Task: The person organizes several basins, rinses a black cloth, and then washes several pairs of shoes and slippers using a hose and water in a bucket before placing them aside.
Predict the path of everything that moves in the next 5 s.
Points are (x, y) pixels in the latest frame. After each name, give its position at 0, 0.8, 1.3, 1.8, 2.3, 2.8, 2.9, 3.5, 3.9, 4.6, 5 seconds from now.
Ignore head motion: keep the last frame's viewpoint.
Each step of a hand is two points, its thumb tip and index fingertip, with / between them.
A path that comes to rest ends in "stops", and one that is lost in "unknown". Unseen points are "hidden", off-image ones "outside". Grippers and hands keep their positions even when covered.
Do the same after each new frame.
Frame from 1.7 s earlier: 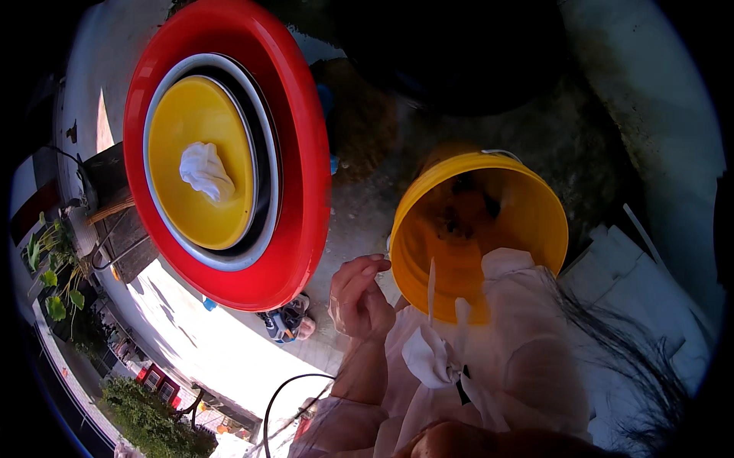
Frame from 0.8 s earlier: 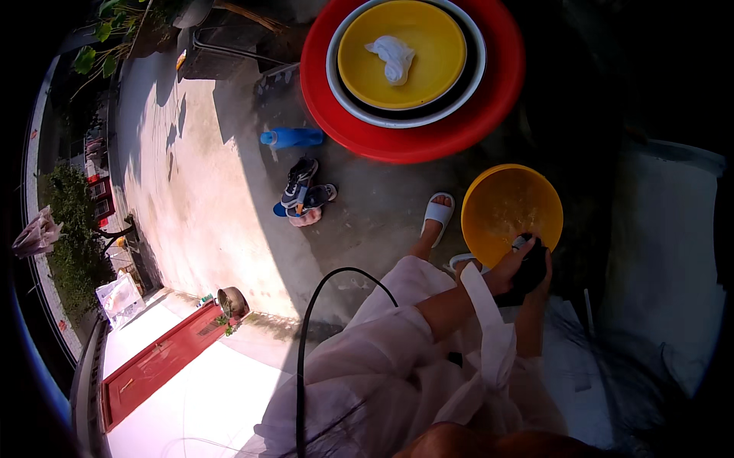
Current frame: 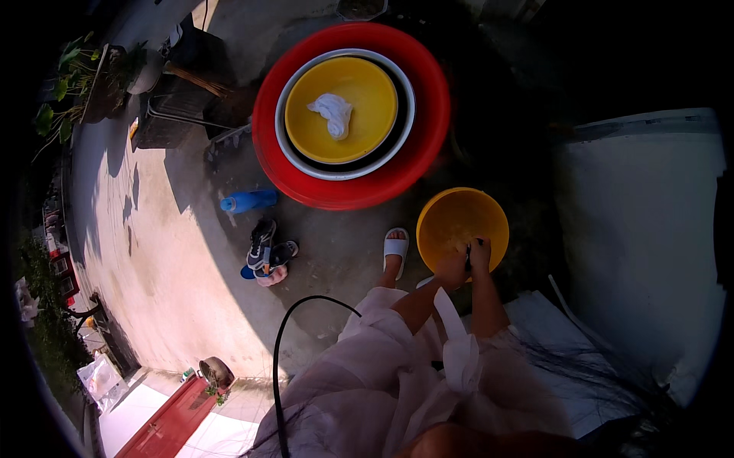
yellow bucket: (462, 232) (447, 239) (478, 253) (501, 276) (525, 287) (525, 316) (520, 318) (399, 269) (293, 323) (275, 343) (275, 343)
black cloth with white stripes: (470, 259) (336, 102) stops
left hand: (470, 273)/(462, 246) (411, 237)/(400, 225) (440, 243)/(436, 243) (458, 250)/(464, 265) (479, 269)/(492, 280) (472, 297)/(482, 306) (472, 294)/(483, 305) (382, 309)/(393, 301) (305, 350)/(308, 340) (280, 298)/(284, 305) (316, 236)/(305, 234)
right hand: (471, 235)/(474, 234) (464, 278)/(467, 273) (507, 291)/(521, 285) (527, 264)/(546, 263) (529, 247)/(552, 246) (524, 250)/(544, 254) (523, 254)/(542, 257) (425, 268)/(431, 247) (378, 254)/(385, 244) (394, 181)/(401, 184) (364, 152)/(367, 134)

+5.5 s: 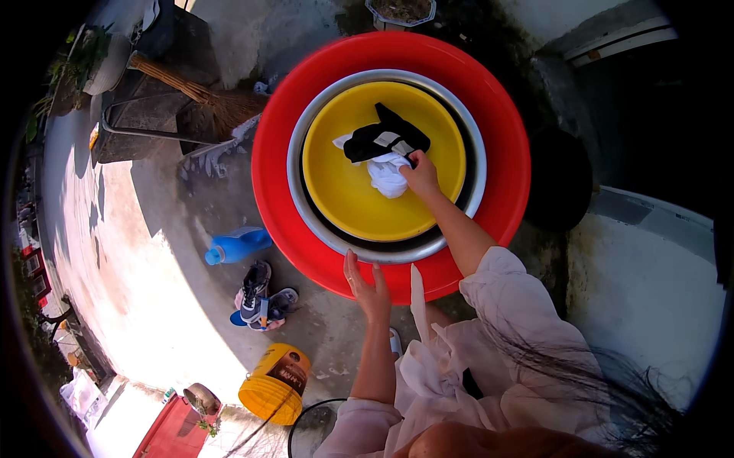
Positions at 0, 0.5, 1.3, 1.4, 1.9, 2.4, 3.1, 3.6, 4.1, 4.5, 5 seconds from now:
black cloth with white stripes: (387, 136) (432, 176) (411, 196) stops
white garment: (389, 174) (366, 194) (677, 353) hidden hidden hidden hidden outside outside hidden outside
left hand: (376, 265)/(350, 252) (379, 236)/(362, 210) unknown
right hand: (400, 168)/(409, 156) (423, 198)/(434, 191) (631, 383)/(640, 354) (625, 397)/(651, 362) unknown

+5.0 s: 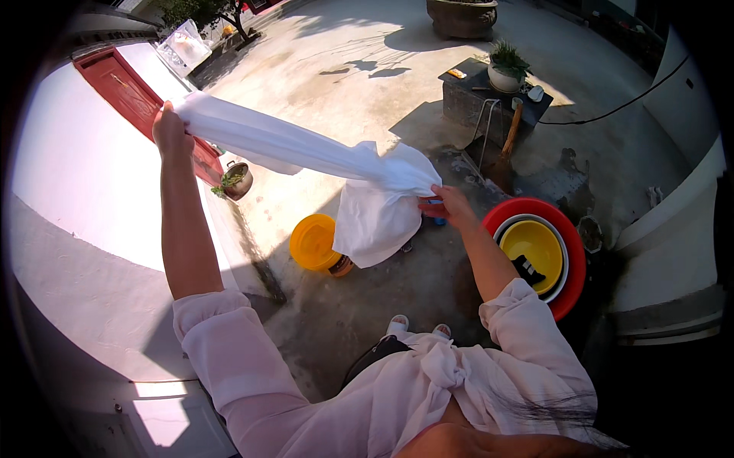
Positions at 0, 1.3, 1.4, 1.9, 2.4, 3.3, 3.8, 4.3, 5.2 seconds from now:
white garment: (344, 172) (295, 169) (317, 151) (356, 142) (353, 149) (432, 143) (399, 147) (388, 144) hidden
left hand: (171, 103)/(181, 100) (119, 57)/(126, 51) (155, 134)/(161, 125) (274, 207)/(282, 206) (208, 263)/(213, 261) (224, 261)/(222, 255) (274, 158)/(275, 157) (340, 113)/(339, 114) unknown
right hand: (434, 185)/(429, 188) (245, 2)/(231, 10) outside outside (648, 34)/(648, 44) (581, 91)/(586, 93) (442, 77)/(437, 79) (412, 101)/(409, 104) unknown

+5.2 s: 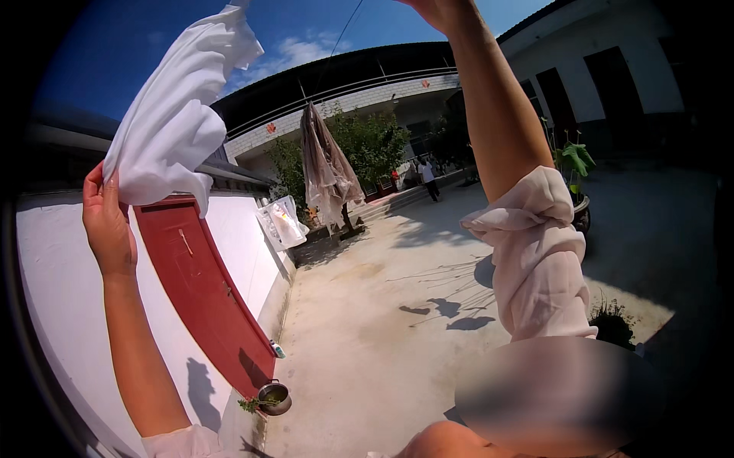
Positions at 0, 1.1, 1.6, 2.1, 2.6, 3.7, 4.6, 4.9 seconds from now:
white garment: (178, 114) (430, 203) (504, 226) (523, 208) (523, 208) hidden hidden hidden
left hand: (109, 175)/(109, 161) (519, 407)/(520, 393) (551, 336)/(554, 327) outside unknown
right hand: (380, 3)/outside (633, 199)/(589, 194) (571, 329)/(577, 311) (541, 430)/(541, 431) outside outside outside outside

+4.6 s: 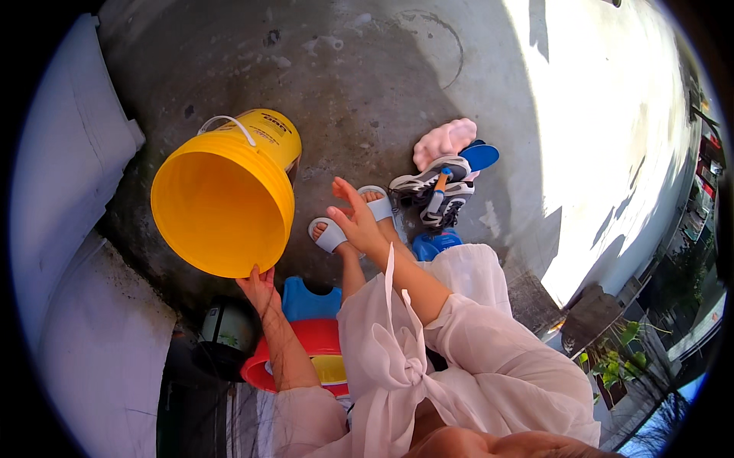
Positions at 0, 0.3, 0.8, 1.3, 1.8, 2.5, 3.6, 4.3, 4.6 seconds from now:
gray and black sneaker: (429, 177) (429, 177) (423, 181) (423, 182) (377, 247) (225, 185) hidden hidden hidden
gray and black sneaker: (446, 205) (446, 205) (446, 205) (451, 201) (503, 219) hidden hidden hidden hidden
blue and orange scrub brush: (438, 191) (438, 191) (446, 183) (464, 194) (564, 242) (416, 221) (454, 207) (295, 246) (376, 170)
pink bubble slipper: (443, 142) (443, 142) (443, 142) (443, 142) (443, 142) (443, 142) (428, 161) (228, 197) (136, 284)
pink bubble slipper: (468, 178) (468, 178) (468, 178) (468, 178) (468, 178) (468, 178) (469, 194) (225, 142) (109, 297)
blue insoles: (478, 156) (478, 156) (478, 156) (478, 156) (478, 156) (478, 156) (460, 180) (297, 145) (148, 240)
left hand: (253, 263)/(240, 258) (372, 244)/(360, 233) (421, 182)/(411, 190) (417, 183)/(417, 188) (331, 246)/(346, 228) (228, 258)/(228, 243) (439, 181)/(439, 179) (239, 249)/(209, 241) (263, 246)/(244, 238)
right hand: (330, 210)/(340, 178) (446, 196)/(475, 178) (438, 188)/(452, 183) (464, 202)/(460, 181) (550, 237)/(552, 221) (407, 202)/(402, 192) (456, 185)/(461, 183) (261, 219)/(250, 193) (340, 142)/(346, 125)

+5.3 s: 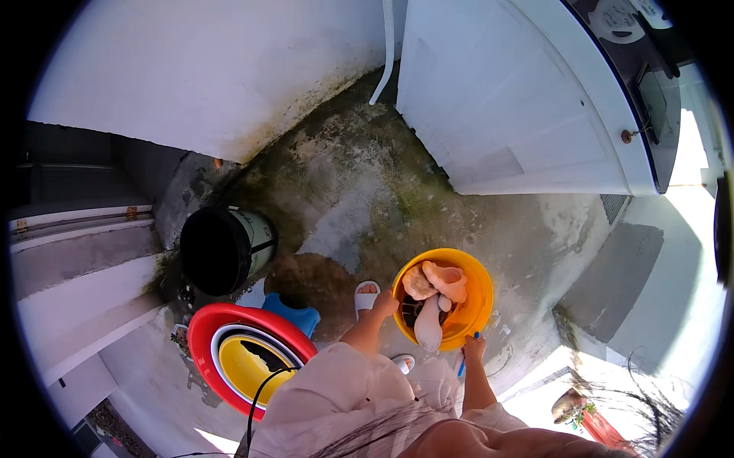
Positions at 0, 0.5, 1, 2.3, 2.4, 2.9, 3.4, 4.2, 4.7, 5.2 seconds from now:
yellow bucket: (443, 299) (348, 169) (347, 130) stops
blue and orange scrub brush: (467, 356) (415, 189) (406, 127) outside stops
white hose: (389, 52) (389, 52) (389, 52) (348, 59) (346, 61) (323, 44) (337, 39) (374, 42) (374, 48) (373, 36)
left hand: (394, 300)/(394, 292) (326, 211)/(324, 207) (359, 163)/(362, 166) (305, 104)/(296, 110) (285, 116)/(278, 117) (250, 93)/(248, 97) (284, 98)/(281, 102) (411, 98)/(394, 95) (392, 99)/(375, 99) (391, 84)/(378, 88)
right hand: (468, 336)/(467, 334) (401, 172)/(408, 161) (416, 122)/(409, 129) unknown

